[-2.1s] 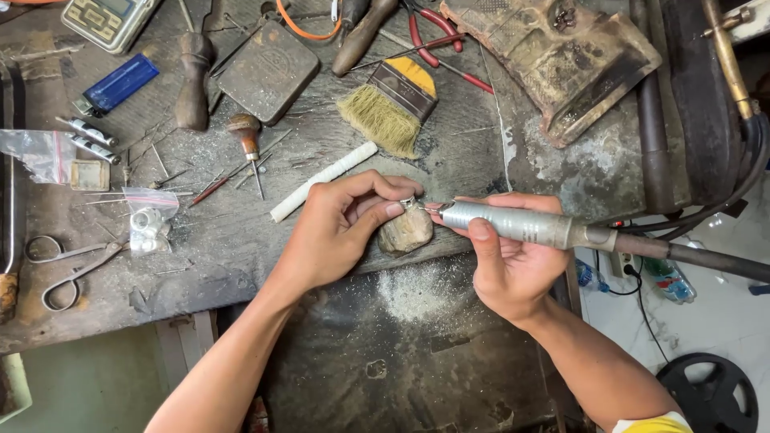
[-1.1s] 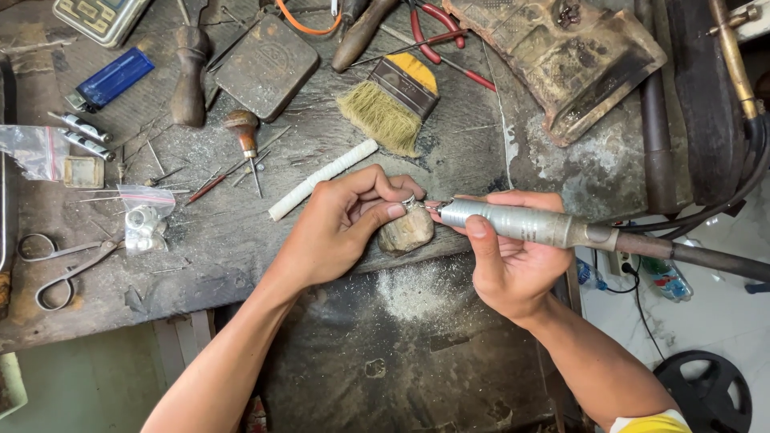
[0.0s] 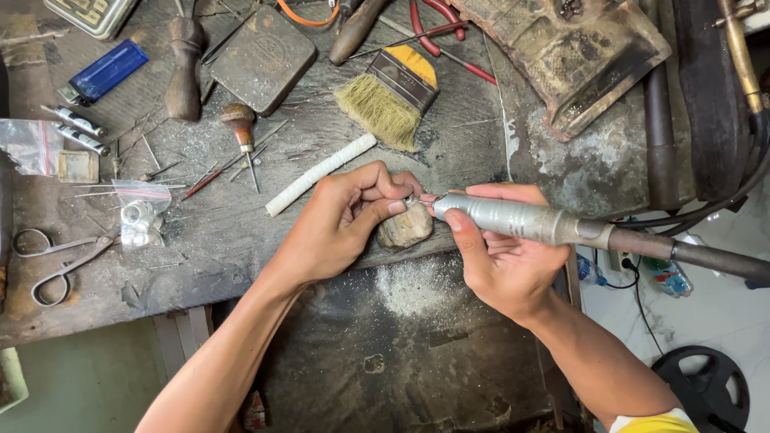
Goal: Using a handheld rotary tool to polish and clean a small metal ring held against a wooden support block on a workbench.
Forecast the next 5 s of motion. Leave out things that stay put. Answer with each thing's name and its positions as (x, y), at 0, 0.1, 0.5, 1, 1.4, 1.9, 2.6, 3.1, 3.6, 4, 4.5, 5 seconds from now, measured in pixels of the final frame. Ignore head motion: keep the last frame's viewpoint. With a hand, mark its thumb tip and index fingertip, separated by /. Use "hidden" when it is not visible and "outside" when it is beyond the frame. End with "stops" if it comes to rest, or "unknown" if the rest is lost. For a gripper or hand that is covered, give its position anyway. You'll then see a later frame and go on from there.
silver rotary tool handpiece: (515, 218) (514, 219) (513, 214) (516, 211) (514, 211) (516, 215) (514, 217) (509, 217) (509, 219) (530, 223) (535, 218) (535, 216)
left hand: (403, 200)/(382, 209) (402, 199)/(385, 210) (403, 200)/(382, 209) (401, 200)/(384, 209) (401, 198)/(383, 209) (402, 196)/(381, 208) (403, 197)/(384, 207) (400, 198)/(382, 207) (400, 200)/(384, 207) (397, 194)/(393, 202) (399, 191)/(401, 195) (401, 192)/(405, 194)
right hand: (450, 215)/(474, 193) (450, 215)/(474, 193) (447, 213)/(466, 191) (447, 213)/(467, 188) (447, 215)/(467, 191) (451, 215)/(469, 193) (451, 212)/(474, 195) (441, 216)/(463, 192) (439, 218)/(459, 193) (473, 220)/(493, 194) (486, 213)/(505, 185) (486, 213)/(506, 186)

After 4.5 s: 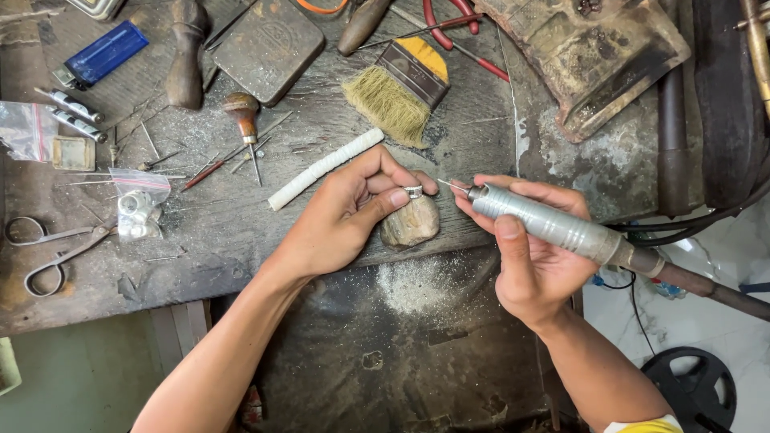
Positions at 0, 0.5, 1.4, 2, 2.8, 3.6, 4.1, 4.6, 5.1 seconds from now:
silver rotary tool handpiece: (547, 224) (546, 221) (513, 230) (515, 223) (522, 229) (522, 227) (540, 170) (535, 178) (523, 150)
left hand: (407, 190)/(409, 195) (409, 191)/(413, 193) (408, 198)/(384, 203) (409, 196)/(387, 203) (408, 196)/(390, 205) stops
right hand: (497, 216)/(517, 188) (497, 216)/(517, 189) (453, 217)/(476, 191) (449, 215)/(471, 191) (461, 220)/(479, 196) (466, 217)/(491, 190) (536, 171)/(506, 168) (525, 190)/(494, 170) (620, 214)/(591, 156)

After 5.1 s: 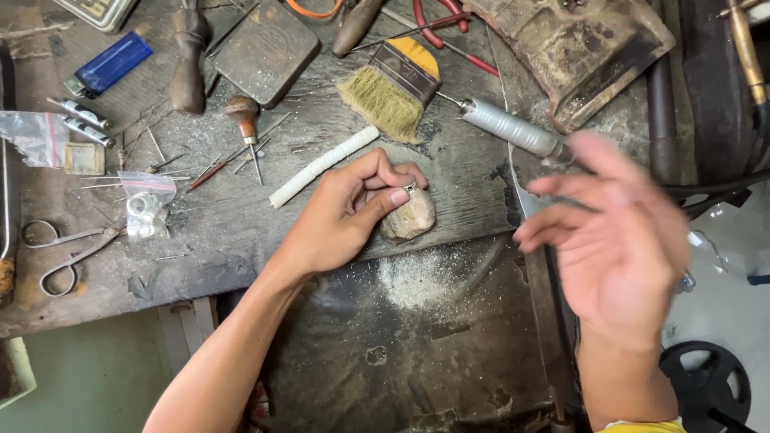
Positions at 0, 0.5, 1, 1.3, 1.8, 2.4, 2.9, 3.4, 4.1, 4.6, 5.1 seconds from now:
small silver ring: (410, 188) (411, 187) (407, 188) (405, 190) (404, 188) (402, 188) (404, 188) (390, 178) (428, 288) hidden hidden
yellow-handled brush: (392, 88) (392, 88) (392, 88) (392, 88) (378, 88) (398, 87) outside (470, 59) (464, 71) stops
jeweler's saw with wooden handle: (357, 24) (357, 24) (357, 24) (357, 24) (357, 24) (357, 24) (357, 24) (357, 24) (357, 24) (362, 3) (444, 1)
left hand: (405, 190)/(388, 199) (406, 190)/(392, 198) (402, 191)/(388, 198) (402, 193)/(385, 199) (400, 192)/(381, 198) (398, 191)/(378, 198) (399, 193)/(396, 193) (385, 188)/(368, 195) (418, 301)/(411, 307) (391, 327)/(421, 329) (383, 322)/(413, 324)
right hand: (608, 195)/(577, 141) (464, 234)/(486, 231) (434, 156)/(434, 130) (422, 129)/(357, 79) (369, 135)/(358, 61) (390, 79)/(396, 21) outside (497, 29)/outside (512, 187)/(519, 185) (423, 0)/outside outside

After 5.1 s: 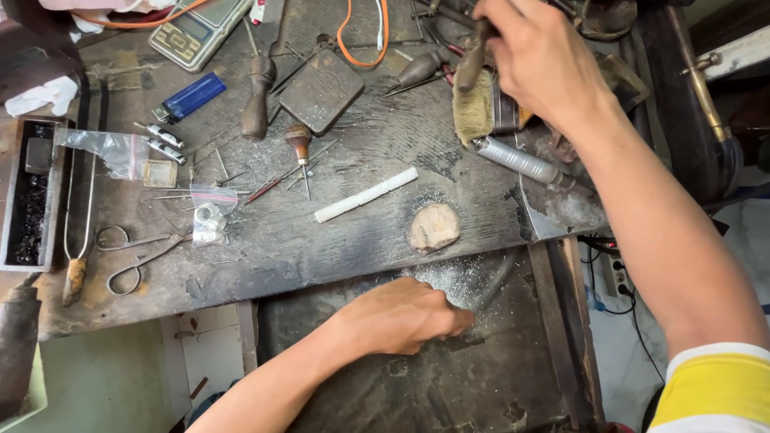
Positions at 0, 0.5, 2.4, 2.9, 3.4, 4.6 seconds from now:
small silver ring: hidden hidden hidden (389, 175) (438, 205) (399, 170)
silver rotary tool handpiece: (520, 162) (520, 162) (520, 162) (529, 160) (575, 253) (543, 168)
jeweler's saw with wooden handle: (472, 58) (498, 114) (502, 90) stops
left hand: (412, 328)/(440, 327) (415, 322)/(437, 323) (464, 320)/(459, 318) (396, 187)/(394, 184) (430, 209)/(441, 196) (397, 179)/(402, 162)
right hand: (490, 38)/(479, 29) (436, 25)/(433, 26) (727, 222)/(717, 230) (505, 179)/(514, 157) (568, 255)/(573, 247) (532, 167)/(559, 149)

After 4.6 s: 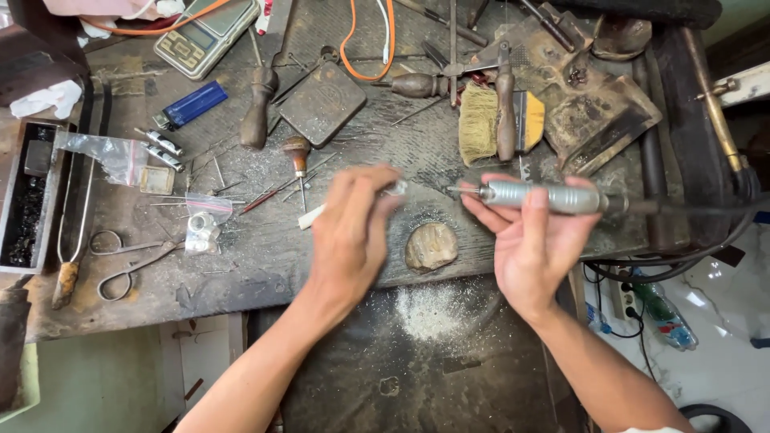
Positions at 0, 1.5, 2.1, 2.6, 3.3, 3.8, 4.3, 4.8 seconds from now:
small silver ring: (396, 188) (440, 222) stops
silver rotary tool handpiece: (541, 198) (565, 236) (535, 247) (528, 252) (525, 243) (529, 242) (533, 251) (526, 249)
left hand: (394, 196)/(400, 179) (437, 227)/(442, 218) (435, 226)/(419, 233) stops
right hand: (535, 190)/(564, 173) (537, 242)/(532, 214) (495, 247)/(512, 227) (486, 251)/(511, 229) (471, 240)/(490, 222) (471, 240)/(489, 223) (482, 246)/(498, 228) (480, 243)/(497, 226)

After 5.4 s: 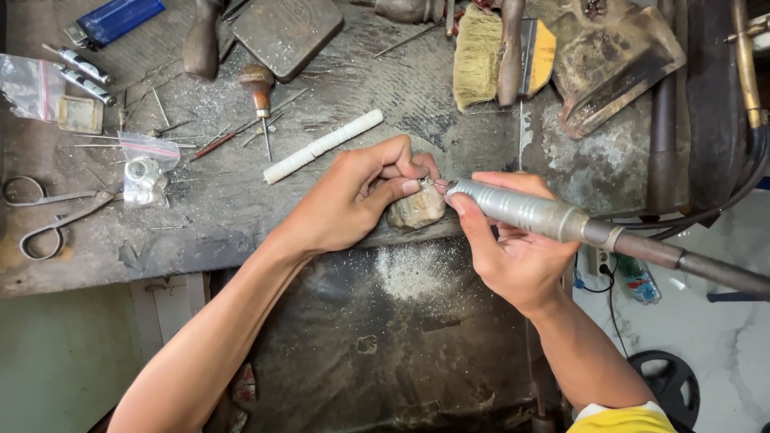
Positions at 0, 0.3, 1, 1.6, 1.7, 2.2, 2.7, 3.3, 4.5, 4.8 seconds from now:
small silver ring: (425, 182) (424, 180) (422, 175) (418, 153) (417, 154) (417, 153) (421, 165) (421, 171) stops
silver rotary tool handpiece: (522, 210) (523, 208) (538, 221) (569, 215) (575, 216) (579, 217) (572, 210) (547, 200) (530, 206) (529, 205)
left hand: (415, 177)/(397, 185) (415, 177)/(398, 185) (417, 176)/(422, 169) (408, 155)/(418, 145) (408, 154)/(418, 145) (405, 151)/(412, 145) (415, 171)/(423, 147) (420, 185)/(418, 147) (415, 182)/(413, 183) (415, 179)/(413, 183)
right hand: (457, 200)/(480, 180) (457, 199)/(478, 181) (479, 208)/(501, 189) (530, 208)/(540, 183) (538, 208)/(545, 184) (556, 210)/(546, 192) (543, 203)/(537, 184) (519, 195)/(520, 177) (488, 202)/(509, 182) (483, 203)/(506, 184)

